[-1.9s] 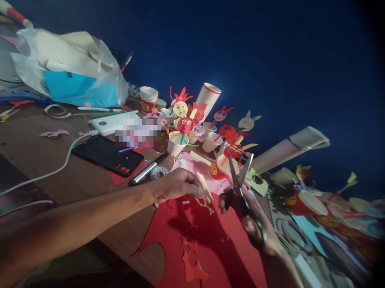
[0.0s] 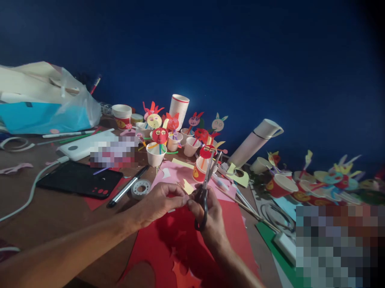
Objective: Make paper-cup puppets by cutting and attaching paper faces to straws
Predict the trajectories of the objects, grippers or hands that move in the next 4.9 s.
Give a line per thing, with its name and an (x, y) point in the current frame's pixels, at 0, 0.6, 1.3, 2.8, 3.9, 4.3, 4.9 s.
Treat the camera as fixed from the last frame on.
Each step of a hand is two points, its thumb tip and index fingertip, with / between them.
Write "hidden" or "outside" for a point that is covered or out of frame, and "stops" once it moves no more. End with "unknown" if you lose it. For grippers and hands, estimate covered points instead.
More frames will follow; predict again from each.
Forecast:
black-handled scissors: (203, 192) (190, 201) (190, 206) (199, 214) (210, 206) (208, 213) (208, 214)
left hand: (191, 200)/(188, 204) (176, 187)/(173, 188) (175, 191)/(176, 190) (178, 198)/(182, 199) (182, 197)/(180, 200) (181, 204)/(183, 206) (180, 206)/(184, 207)
right hand: (190, 201)/(197, 191) (195, 219)/(184, 210) (188, 225)/(185, 212) (196, 230)/(193, 213) (209, 221)/(206, 200) (210, 234)/(206, 217) (211, 237)/(205, 216)

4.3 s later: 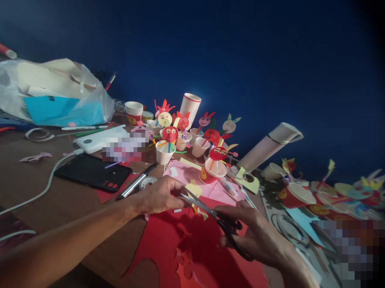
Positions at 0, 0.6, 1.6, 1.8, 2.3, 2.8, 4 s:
black-handled scissors: (217, 218) (216, 218) (203, 202) (206, 200) (212, 196) (205, 210) (201, 211)
left hand: (189, 205)/(190, 207) (188, 207)/(192, 208) (190, 217)/(193, 219) (191, 216)/(194, 218) (198, 205)/(193, 209) (188, 194)/(187, 194) (184, 195)/(188, 193)
right hand: (218, 239)/(214, 221) (219, 242)/(213, 220) (190, 216)/(196, 202) (192, 213)/(198, 201) (194, 207)/(203, 193) (207, 229)/(199, 215) (202, 231)/(196, 217)

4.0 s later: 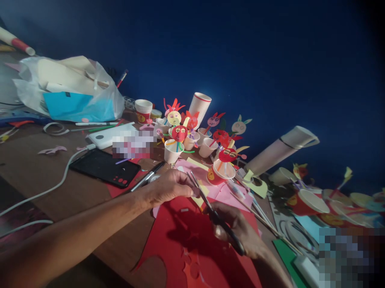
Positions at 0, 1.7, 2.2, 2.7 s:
black-handled scissors: (212, 213) (242, 220) (247, 221) (247, 221)
left hand: (195, 195)/(199, 194) (188, 168)/(188, 172) stops
right hand: (213, 233)/(205, 217) (259, 229)/(247, 217) unknown

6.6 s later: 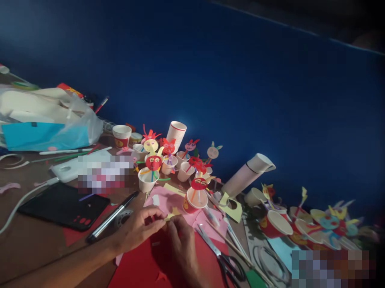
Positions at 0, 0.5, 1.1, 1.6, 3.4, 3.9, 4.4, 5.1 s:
yellow paper sheet with cut-outs: (167, 221) (167, 223) (168, 235) (171, 247) (175, 245) (175, 245) (175, 245) (184, 232)
small yellow paper circle: hidden (150, 191) (158, 200) (161, 201) (167, 216) (167, 220) (165, 216) (162, 212)
left hand: (166, 220)/(166, 225) (150, 191)/(149, 195) (157, 195)/(157, 202) (163, 196)/(160, 201) (169, 212)/(164, 217) (168, 215)/(164, 217) (166, 213)/(162, 215) (163, 208)/(158, 210)

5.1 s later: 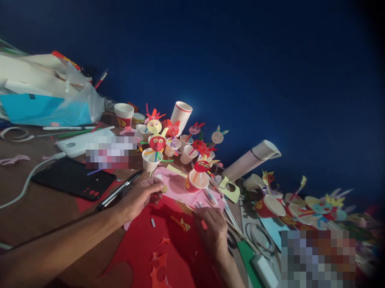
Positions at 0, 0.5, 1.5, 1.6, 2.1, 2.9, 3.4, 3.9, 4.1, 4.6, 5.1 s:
yellow paper sheet with cut-outs: (185, 207) (168, 193) stops
small yellow paper circle: (164, 189) (162, 186) (163, 186) (163, 186) (167, 196) (174, 211) (173, 214) stops
short orange straw piece: (177, 222) (174, 218) hidden hidden hidden (190, 248) stops
left hand: (165, 186)/(161, 187) (163, 183)/(159, 184) (164, 183)/(160, 185) (164, 183)/(160, 186) (167, 189)/(164, 193) (169, 197)/(168, 207) (163, 242)/(174, 222) (163, 246)/(174, 222) stops
right hand: (196, 214)/(192, 215) (180, 218)/(181, 219) (156, 228)/(160, 230) (163, 238)/(166, 239) (167, 256)/(168, 256) (179, 211)/(177, 218) (178, 214)/(177, 219) (200, 212)/(198, 216) (207, 214)/(204, 217) (207, 217)/(203, 218) (209, 218)/(205, 220)

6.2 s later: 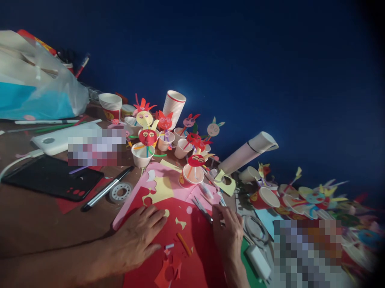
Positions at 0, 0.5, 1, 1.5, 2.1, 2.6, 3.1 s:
black and silver marker pen: (107, 189) (107, 189) (107, 189) (107, 189) (115, 181) (124, 173) (163, 218)
left hand: (154, 244)/(168, 220) (156, 241)/(169, 222) (161, 246)/(168, 224) (152, 221)/(156, 221) (128, 170)/(123, 173) (126, 168)/(129, 154) (164, 224)/(170, 222)
right hand: (214, 209)/(212, 208) (234, 209)/(232, 209) (194, 216)/(191, 217) (171, 208)/(168, 215) (181, 220)/(176, 223) (184, 222)/(178, 221) (174, 230)/(167, 222)

